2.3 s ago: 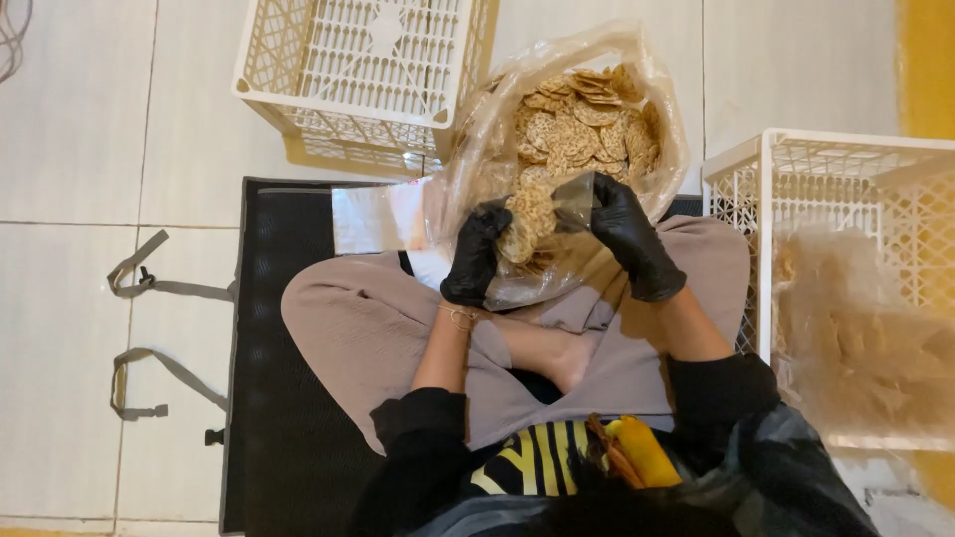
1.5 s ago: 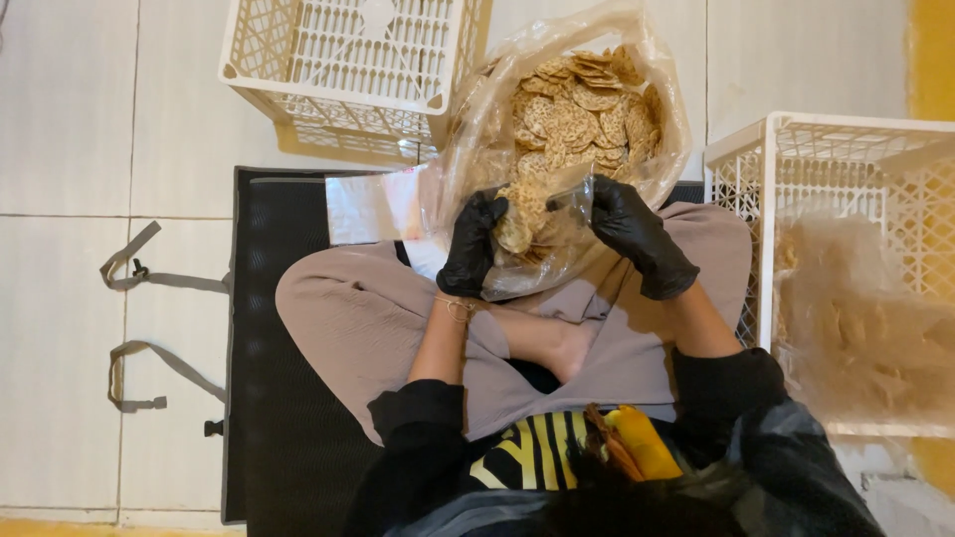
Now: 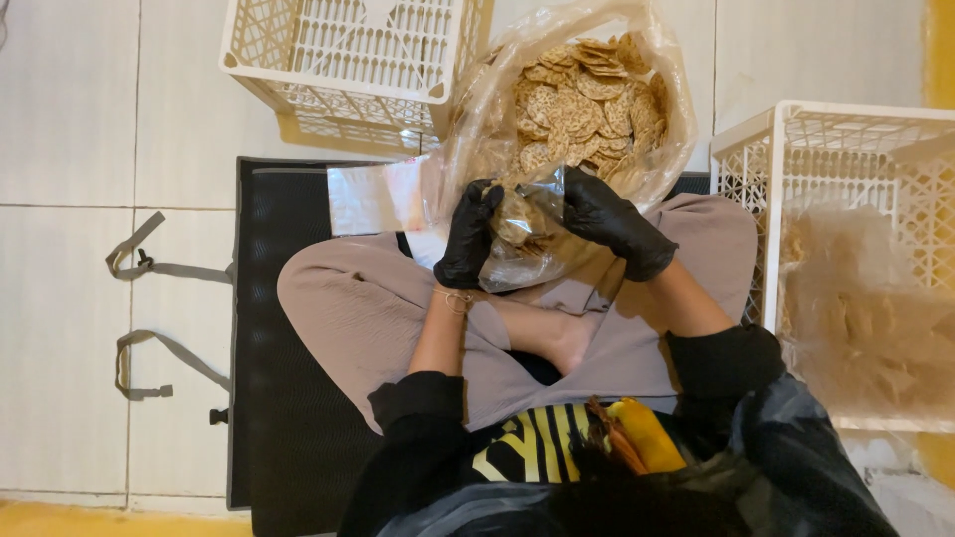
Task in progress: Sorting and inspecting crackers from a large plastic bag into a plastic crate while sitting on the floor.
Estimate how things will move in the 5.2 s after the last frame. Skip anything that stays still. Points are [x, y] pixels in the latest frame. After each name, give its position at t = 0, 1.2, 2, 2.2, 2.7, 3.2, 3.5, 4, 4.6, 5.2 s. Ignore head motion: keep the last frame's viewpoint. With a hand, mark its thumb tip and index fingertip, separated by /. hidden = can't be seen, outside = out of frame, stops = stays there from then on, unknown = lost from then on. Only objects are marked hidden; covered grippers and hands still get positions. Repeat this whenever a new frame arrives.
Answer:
small clear plastic bag of crackers: [518, 213] [512, 206] [509, 209] [510, 213] [513, 206] [508, 202] [507, 201] stops
left hand: [494, 187]/[486, 170] [480, 192]/[475, 164] [484, 183]/[479, 170] [489, 185]/[481, 171] [498, 182]/[491, 168] [486, 180]/[485, 172] [485, 180]/[484, 173] [469, 192]/[470, 177] [458, 193]/[470, 182] [462, 186]/[476, 181]
right hand: [532, 203]/[533, 194] [524, 193]/[528, 182] [509, 203]/[517, 186] [512, 202]/[514, 190] [520, 194]/[526, 185] [519, 199]/[525, 185] [520, 205]/[524, 199] [604, 133]/[591, 121] [624, 113]/[643, 88] [595, 130]/[615, 94]

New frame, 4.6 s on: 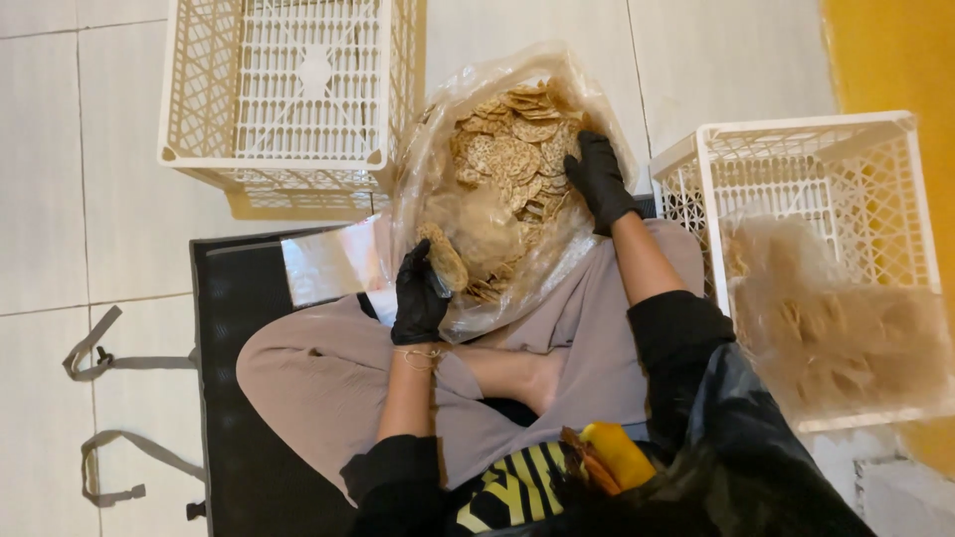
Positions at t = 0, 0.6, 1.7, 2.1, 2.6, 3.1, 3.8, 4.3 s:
round cracker: hidden hidden [544, 186] [546, 180] [526, 199] [485, 240] hidden hidden
left hand: [416, 251]/[427, 238] [418, 246]/[431, 238] [419, 242]/[426, 231] [419, 244]/[423, 231] [425, 254]/[426, 237] [427, 249]/[426, 234] [433, 255]/[432, 240] [439, 254]/[439, 237]
right hand: [564, 155]/[580, 130] [537, 179]/[552, 141] [564, 157]/[561, 158] [574, 172]/[577, 167] [550, 202]/[556, 199] [514, 234]/[521, 228] [461, 250]/[472, 237] [458, 236]/[464, 224]

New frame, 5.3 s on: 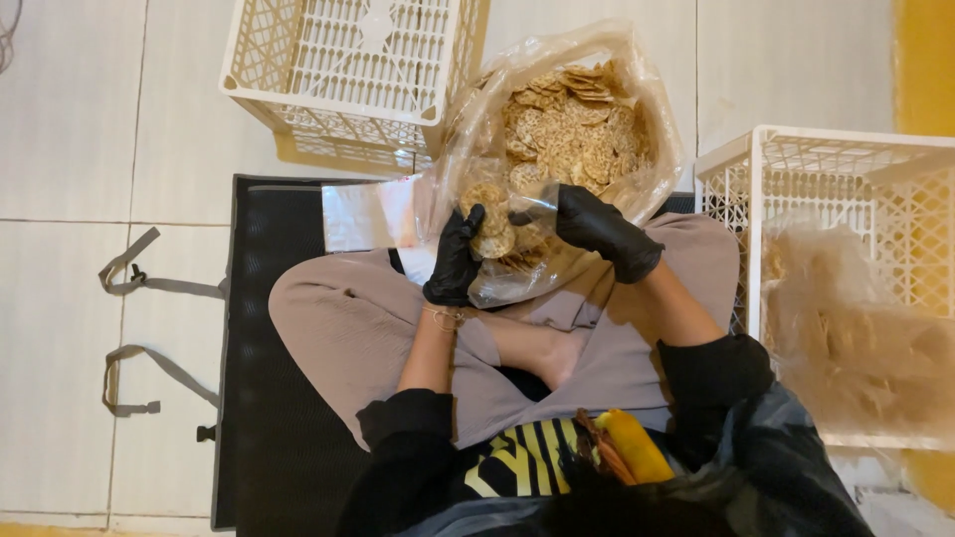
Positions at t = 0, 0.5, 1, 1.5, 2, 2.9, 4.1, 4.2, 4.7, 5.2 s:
small clear plastic bag of crackers: [495, 215] [484, 204] [483, 200] [476, 196] [489, 195] [502, 205] [498, 204] [495, 205] [490, 205] [493, 196]
round cracker: hidden hidden hidden [565, 174] [572, 142] [512, 212] hidden hidden hidden hidden
left hand: [465, 212]/[465, 194] [439, 201]/[446, 194] [453, 201]/[459, 192] [457, 213]/[456, 198] [493, 239]/[464, 197] [481, 212]/[460, 184] [488, 234]/[461, 194] [489, 240]/[462, 198] [454, 193]/[467, 190] [462, 200]/[468, 195]
right hand: [510, 209]/[515, 212] [586, 146]/[568, 132] [582, 141]/[580, 122] [558, 195]/[571, 159] [596, 142]/[600, 142] [535, 206]/[526, 205] [563, 182]/[558, 165] [583, 149]/[576, 134] [569, 125]/[562, 109] [544, 164]/[558, 134]

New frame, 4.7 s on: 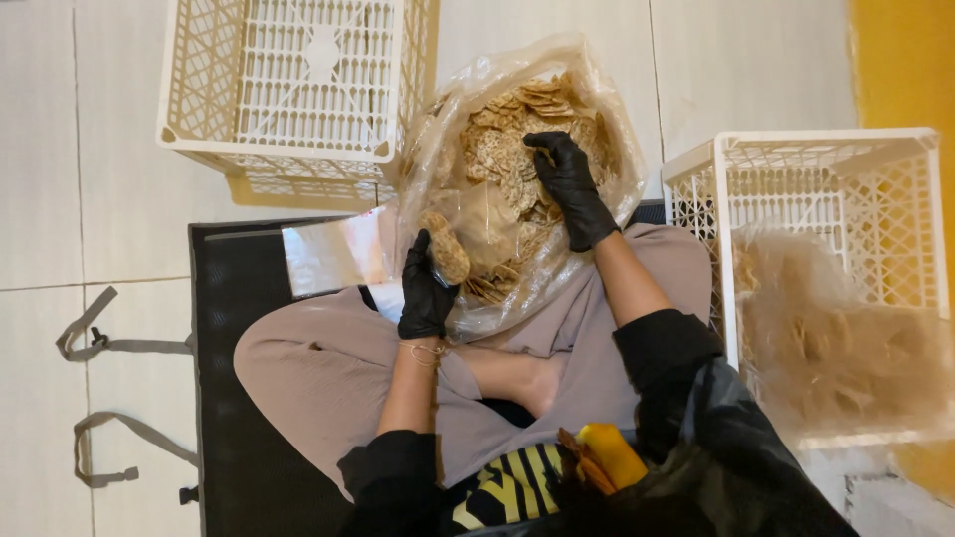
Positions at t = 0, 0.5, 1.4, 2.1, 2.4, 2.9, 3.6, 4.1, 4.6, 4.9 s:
small clear plastic bag of crackers: [461, 239] [464, 227] [460, 218] [470, 213] [475, 224] [479, 236] stops
round cracker: hidden hidden [549, 173] [513, 187] [488, 209] hidden hidden hidden hidden hidden
left hand: [421, 231]/[435, 225] [431, 235]/[437, 228] [454, 245]/[436, 220] [429, 229]/[426, 213] [466, 257]/[449, 224] [459, 266]/[444, 228] [447, 241]/[446, 222] [438, 241]/[440, 218] [429, 249]/[432, 222] [441, 249]/[442, 224]
right hand: [536, 150]/[527, 134] [514, 188]/[525, 155] [547, 175]/[557, 153] [538, 196]/[535, 184] [549, 195]/[505, 208] [502, 207]/[499, 219] [498, 214]/[494, 219] [496, 213]/[499, 208] [520, 211]/[507, 205] [507, 199]/[497, 199]

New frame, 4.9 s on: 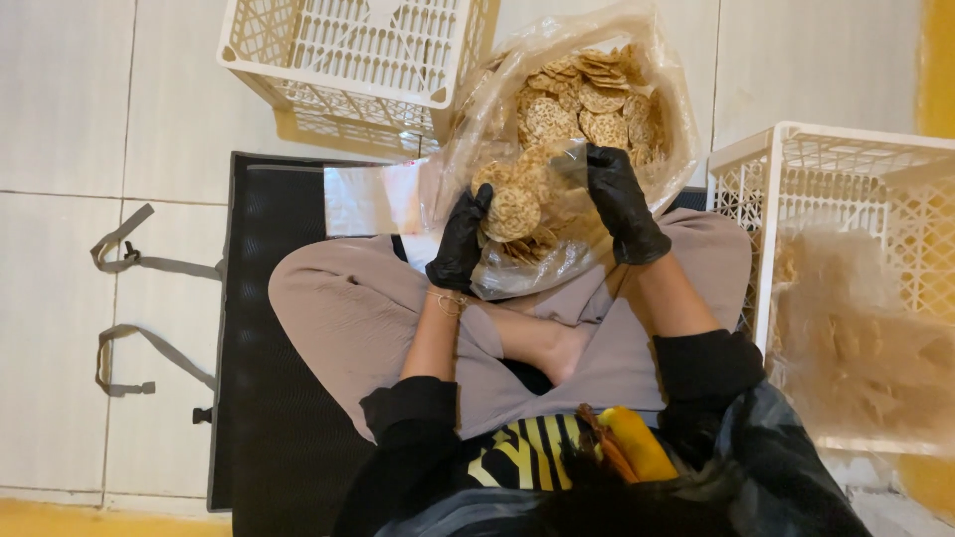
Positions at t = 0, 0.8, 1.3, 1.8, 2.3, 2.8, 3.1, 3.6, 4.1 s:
left hand: [479, 209]/[484, 184] [477, 197]/[479, 178] [489, 233]/[492, 190] [488, 202]/[492, 183] [482, 210]/[490, 186] [487, 208]/[488, 183] [488, 213]/[489, 188] [480, 207]/[487, 184] [486, 197]/[485, 178]
right hand: [563, 156]/[551, 156] [543, 180]/[547, 170] [557, 178]/[558, 169] [543, 185]/[548, 169] [570, 145]/[577, 138] [572, 167]/[573, 156] [572, 165]/[568, 159] [539, 176]/[542, 164] [550, 183]/[552, 170]

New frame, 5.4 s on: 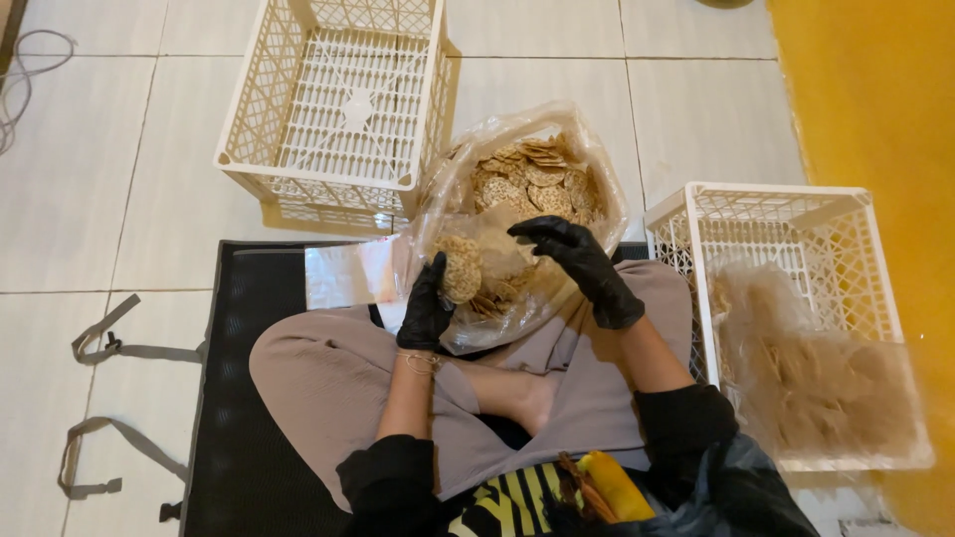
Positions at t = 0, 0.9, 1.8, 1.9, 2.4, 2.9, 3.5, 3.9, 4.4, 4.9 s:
small clear plastic bag of crackers: [472, 261] [435, 246] [449, 248] [451, 254] [459, 236] [477, 255] [452, 246] [417, 271] [405, 279] [431, 254]
round cracker: hidden hidden [538, 213] [541, 218] [557, 193] [511, 225] hidden hidden hidden hidden
left hand: [452, 294]/[437, 246] [416, 262]/[422, 248] [429, 257]/[436, 240] [432, 259]/[440, 245] [436, 250]/[438, 233] [434, 260]/[436, 248] [443, 283]/[431, 249] [403, 272]/[393, 255] [383, 291]/[367, 270] [399, 263]/[386, 237]
right hand: [529, 238]/[519, 225] [535, 243]/[540, 215] [547, 223]/[551, 221] [548, 225]/[551, 223] [571, 196]/[581, 196] [525, 218]/[532, 201] [486, 219]/[495, 214] [448, 250]/[454, 237] [425, 280]/[426, 259] [471, 241]/[456, 226]

